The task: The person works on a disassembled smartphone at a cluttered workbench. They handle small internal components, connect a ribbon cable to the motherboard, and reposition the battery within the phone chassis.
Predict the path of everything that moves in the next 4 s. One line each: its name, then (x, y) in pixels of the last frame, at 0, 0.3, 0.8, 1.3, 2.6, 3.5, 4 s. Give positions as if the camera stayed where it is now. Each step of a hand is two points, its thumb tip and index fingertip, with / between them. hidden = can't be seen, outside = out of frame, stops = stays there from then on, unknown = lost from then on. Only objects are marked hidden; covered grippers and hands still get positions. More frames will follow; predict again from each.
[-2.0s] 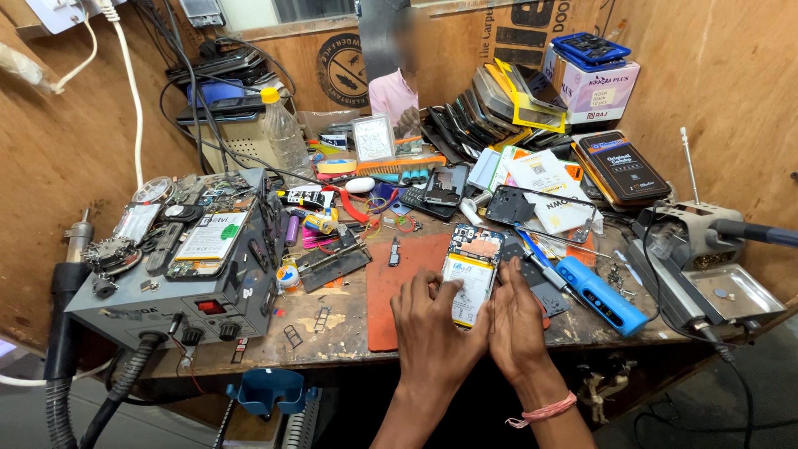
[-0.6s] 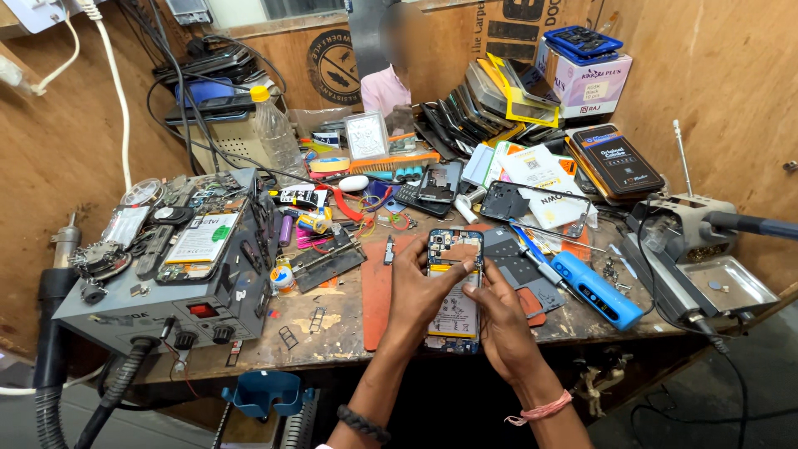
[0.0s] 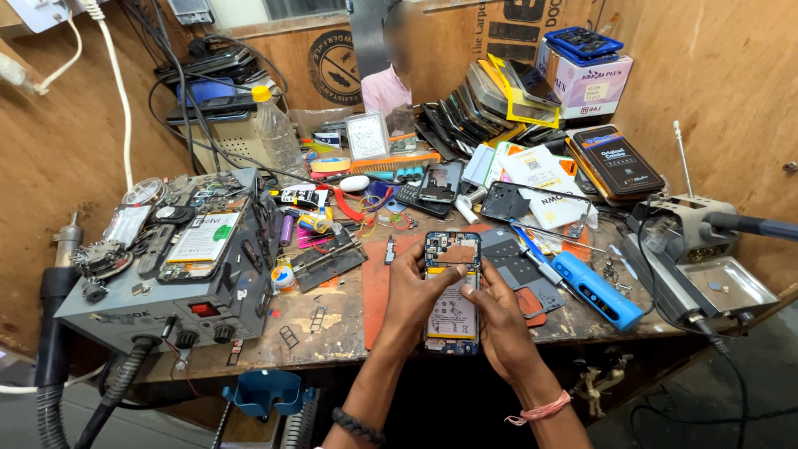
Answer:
opened smartphone with exposed battery: (451, 292) (450, 292) (451, 289) (418, 277) (431, 300) (419, 306) (422, 303)
left hand: (463, 268)/(456, 252) (464, 265)/(462, 255) (442, 284)/(438, 275) (406, 283)/(397, 267) (430, 334)/(419, 253) (422, 333)/(400, 244) (425, 333)/(391, 240)
right hand: (466, 287)/(459, 254) (465, 288)/(461, 254) (466, 283)/(455, 254) (461, 285)/(466, 254) (464, 283)/(474, 254) (452, 303)/(453, 251) (455, 290)/(458, 250)

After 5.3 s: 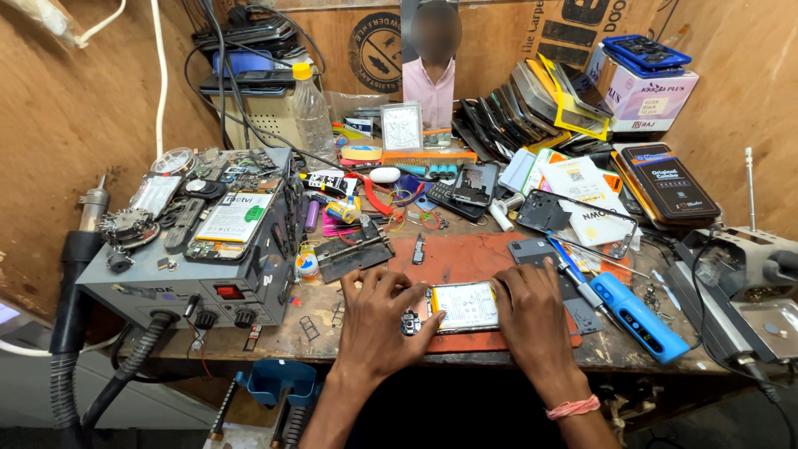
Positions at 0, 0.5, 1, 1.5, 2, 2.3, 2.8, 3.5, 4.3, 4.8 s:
left hand: (439, 318)/(425, 293) (446, 318)/(433, 284) (447, 319)/(442, 279) (471, 316)/(459, 284) (487, 318)/(482, 283) (490, 332)/(485, 285) (493, 339)/(483, 284) (495, 340)/(484, 283) (494, 339)/(484, 284) (496, 338)/(479, 272)
right hand: (496, 283)/(498, 278) (495, 282)/(500, 279) (496, 282)/(504, 280) (496, 284)/(501, 280) (502, 288)/(501, 282) (507, 292)/(502, 283) (511, 298)/(512, 289) (532, 292)/(525, 279) (508, 295)/(513, 288) (507, 293)/(511, 287)

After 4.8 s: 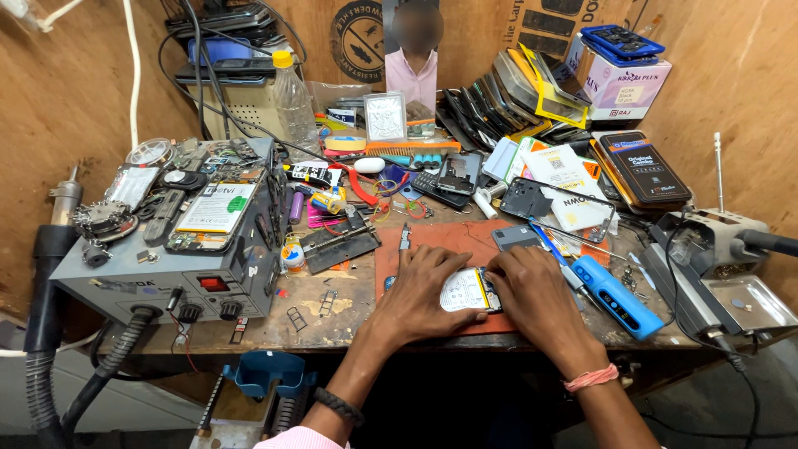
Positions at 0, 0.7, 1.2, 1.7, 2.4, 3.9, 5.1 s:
left hand: (483, 320)/(466, 257) (482, 320)/(471, 266) (485, 318)/(484, 284) (484, 317)/(489, 282) (484, 317)/(489, 282) (486, 317)/(492, 283) (472, 296)/(487, 284)
right hand: (493, 277)/(497, 271) (493, 286)/(498, 279) (499, 288)/(500, 277) (501, 292)/(499, 281) (508, 293)/(500, 281) (515, 295)/(504, 283) (485, 316)/(508, 300)

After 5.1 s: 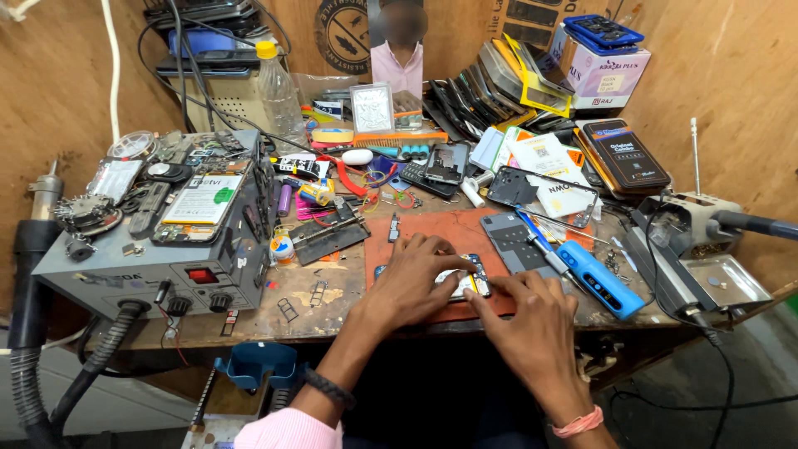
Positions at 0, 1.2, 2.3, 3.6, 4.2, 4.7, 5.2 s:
opened smartphone with exposed battery: (434, 281) (439, 249) (440, 256) stops
left hand: (459, 281)/(472, 269) (440, 225)/(431, 200) (410, 218)/(412, 205) (421, 223)/(418, 209) stops
right hand: (471, 300)/(493, 284) (444, 246)/(438, 230) (444, 258)/(442, 248) (448, 213)/(439, 209) (451, 212)/(441, 209) (455, 213)/(447, 209) (450, 213)/(442, 205)

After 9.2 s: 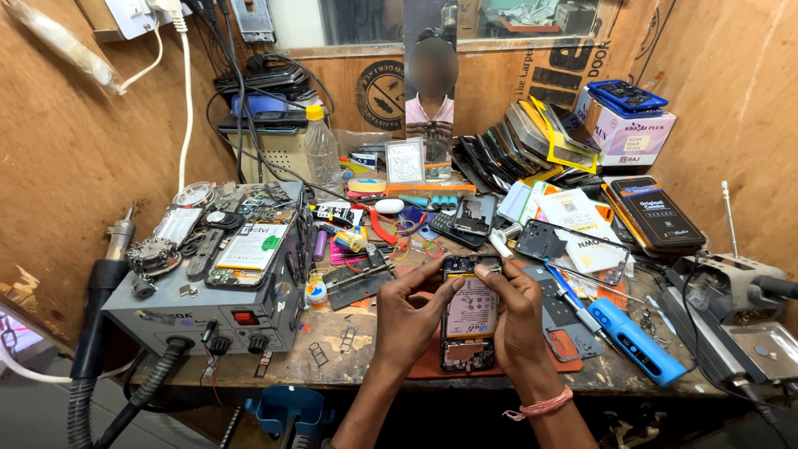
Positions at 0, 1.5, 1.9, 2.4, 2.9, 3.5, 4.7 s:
left hand: (459, 283)/(451, 254) (457, 280)/(447, 253) (456, 277)/(445, 252) (455, 277)/(444, 251) (456, 279)/(442, 247) (478, 271)/(473, 261) (495, 257)/(486, 254)
right hand: (484, 270)/(477, 264) (482, 272)/(473, 265) (479, 271)/(471, 263) (480, 271)/(471, 265) (478, 270)/(472, 261) (497, 266)/(488, 258) (514, 257)/(500, 246)

